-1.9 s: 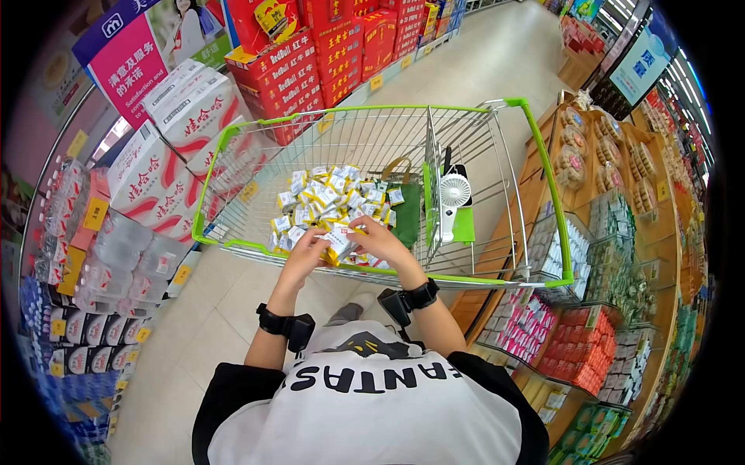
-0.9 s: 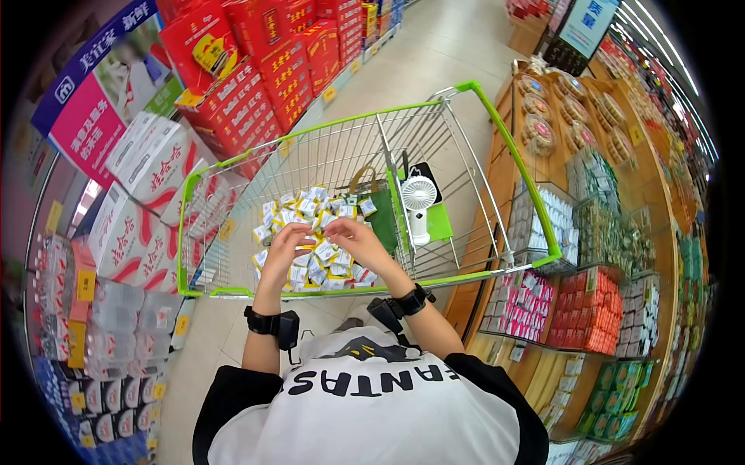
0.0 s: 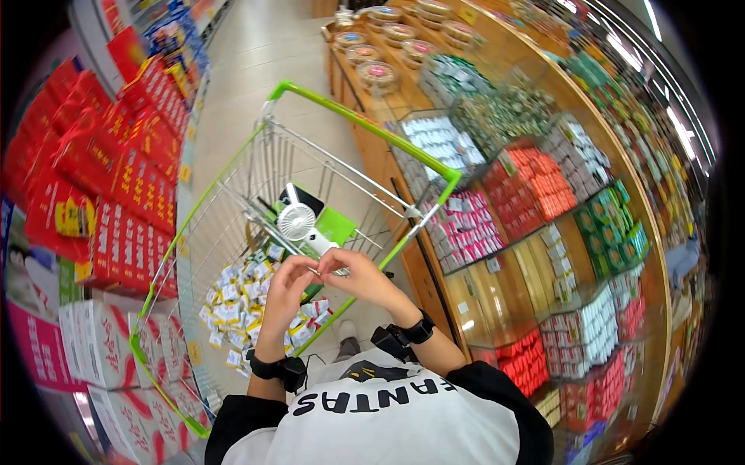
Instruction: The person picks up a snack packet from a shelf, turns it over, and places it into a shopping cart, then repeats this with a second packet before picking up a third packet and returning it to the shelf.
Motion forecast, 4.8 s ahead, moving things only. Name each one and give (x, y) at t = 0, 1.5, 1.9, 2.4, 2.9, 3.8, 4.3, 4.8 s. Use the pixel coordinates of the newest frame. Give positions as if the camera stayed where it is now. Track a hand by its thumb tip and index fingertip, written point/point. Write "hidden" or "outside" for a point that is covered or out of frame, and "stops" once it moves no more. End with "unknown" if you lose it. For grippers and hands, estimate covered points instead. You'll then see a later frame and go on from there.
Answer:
left hand: (311, 273)/(314, 262) (530, 288)/(529, 289) (564, 295)/(563, 297) (586, 287)/(585, 288) (596, 284)/(597, 285) (615, 269)/(608, 281) (583, 265)/(575, 269) (571, 276)/(564, 273)
right hand: (327, 273)/(324, 268) (526, 302)/(531, 297) (558, 308)/(560, 302) (580, 296)/(583, 294) (583, 286)/(585, 283) (596, 269)/(590, 272) (576, 274)/(570, 277) (571, 282)/(563, 281)

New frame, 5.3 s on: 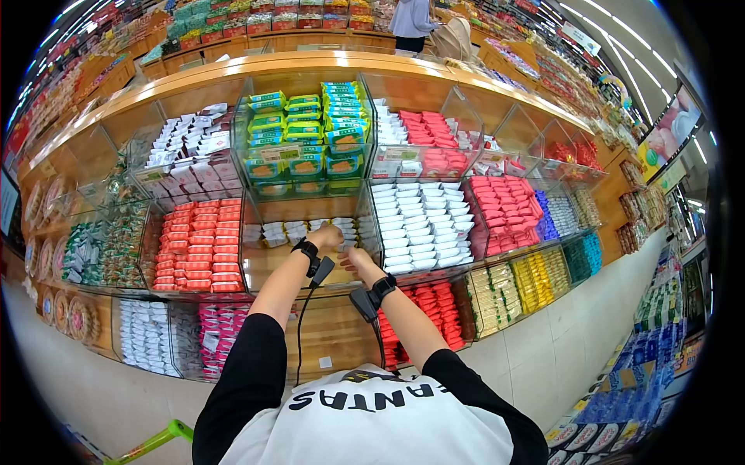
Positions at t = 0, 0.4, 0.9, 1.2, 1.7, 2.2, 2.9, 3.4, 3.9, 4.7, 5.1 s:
small stack of white and yellow snack packets: hidden hidden (349, 243) (348, 243) (347, 243) (345, 243) (331, 248) (329, 228) (307, 290) (323, 337) (318, 378)
left hand: (342, 238)/(340, 240) (341, 247)/(336, 247) (341, 250)/(339, 246) (339, 248)/(337, 246) (344, 251)/(341, 251) (343, 252)/(341, 254) (334, 240)/(337, 241) (321, 239)/(323, 234) (294, 295)/(289, 300) (307, 329)/(315, 317) (302, 380)/(310, 356)
right hand: (347, 243)/(337, 253) (345, 246)/(336, 255) (344, 245)/(339, 257) (343, 244)/(338, 256) (340, 244)/(337, 256) (342, 248)/(340, 257) (336, 246)/(343, 248) (327, 237)/(343, 215) (309, 304)/(315, 276) (342, 349)/(337, 325) (402, 404)/(374, 386)

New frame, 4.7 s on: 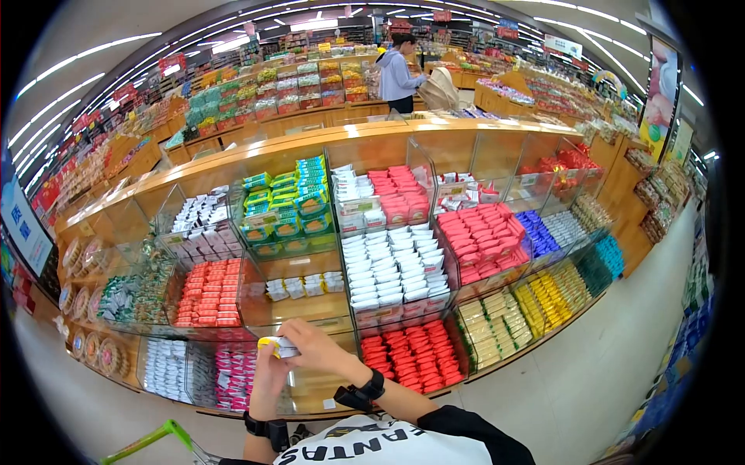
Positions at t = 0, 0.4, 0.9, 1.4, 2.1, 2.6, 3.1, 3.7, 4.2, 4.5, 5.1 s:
small stack of white and yellow snack packets: (279, 346) (273, 379) (270, 440) outside hidden hidden hidden hidden hidden hidden hidden
left hand: (269, 341)/(279, 334) (256, 375)/(269, 361) (256, 444)/(257, 425) outside unknown
right hand: (292, 356)/(284, 333) (290, 375)/(273, 357) unknown

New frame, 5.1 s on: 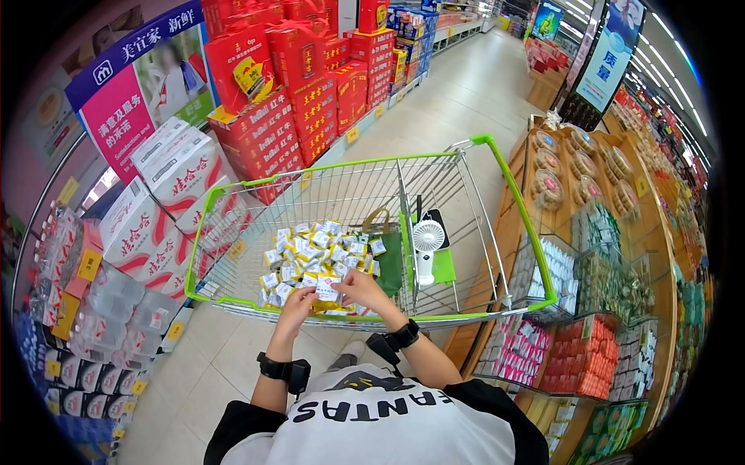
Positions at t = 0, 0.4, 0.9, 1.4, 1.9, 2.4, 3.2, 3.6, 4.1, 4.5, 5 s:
left hand: (316, 291)/(317, 287) (315, 291)/(313, 283) (291, 275)/(294, 267) (298, 271)/(303, 268) (319, 258)/(324, 255) (362, 244)/(367, 244) (436, 290)/(442, 288) (458, 327)/(465, 323) (505, 393)/(513, 391) (536, 435)/(541, 435) (564, 434)/(566, 435)
right hand: (332, 283)/(345, 284) (329, 283)/(338, 284) (321, 286)/(322, 275) (320, 285)/(319, 281) (329, 275)/(328, 273) (371, 265)/(373, 260) (441, 303)/(445, 299) (466, 335)/(470, 330) (515, 398)/(517, 393) (535, 440)/(538, 436) (557, 438)/(559, 437)

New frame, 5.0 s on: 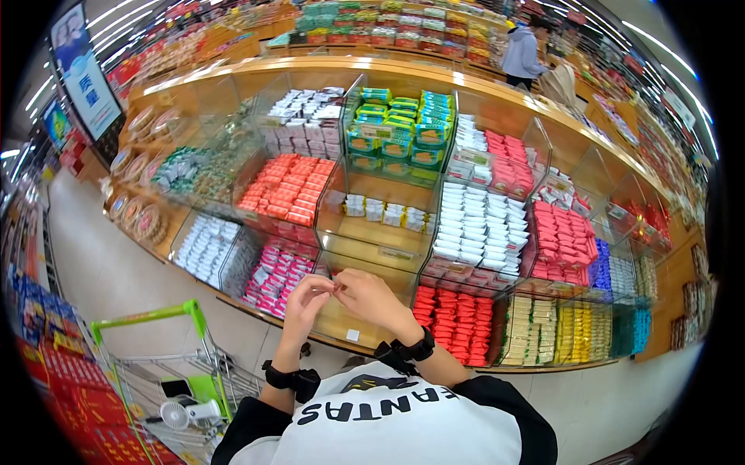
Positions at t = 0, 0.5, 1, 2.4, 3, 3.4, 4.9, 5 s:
left hand: (327, 294)/(331, 287) (347, 259)/(352, 253) (383, 231)/(387, 224) (407, 219)/(406, 221) (406, 226)/(405, 222) (408, 231)/(410, 227) (394, 214)/(402, 208) (387, 213)/(394, 206)
right hand: (339, 291)/(340, 285) (359, 254)/(360, 250) (428, 223)/(426, 223) (411, 216)/(411, 217) (410, 225)/(413, 228) (410, 223)/(412, 227) (406, 210)/(405, 215) (400, 208)/(399, 210)

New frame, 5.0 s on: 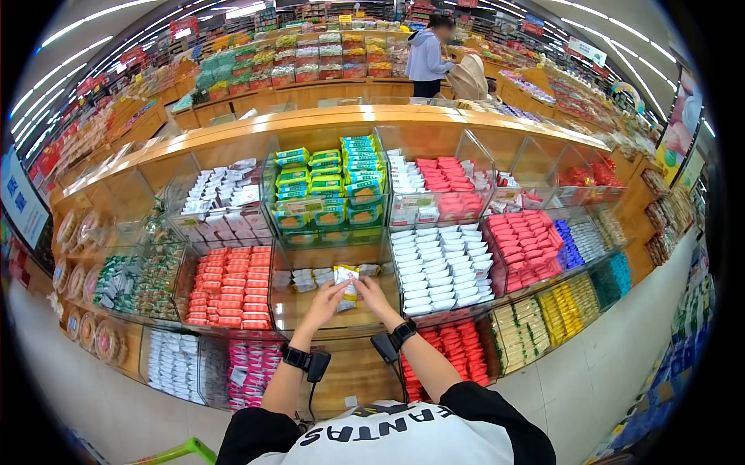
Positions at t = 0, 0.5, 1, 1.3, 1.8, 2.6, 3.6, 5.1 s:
small stack of white and yellow snack packets: (346, 278) (324, 306) (331, 337) (325, 348) (319, 379) (350, 452) outside outside
left hand: (343, 290)/(348, 280) (313, 315)/(308, 298) (317, 340)/(325, 326) (319, 355)/(318, 337) (323, 392)/(307, 368) (360, 460)/(333, 444) outside outside
right hand: (355, 278)/(352, 277) (333, 309)/(336, 291) (337, 344)/(332, 315) (331, 353)/(325, 320) (331, 396)/(313, 364) (365, 463)/(336, 446) outside outside

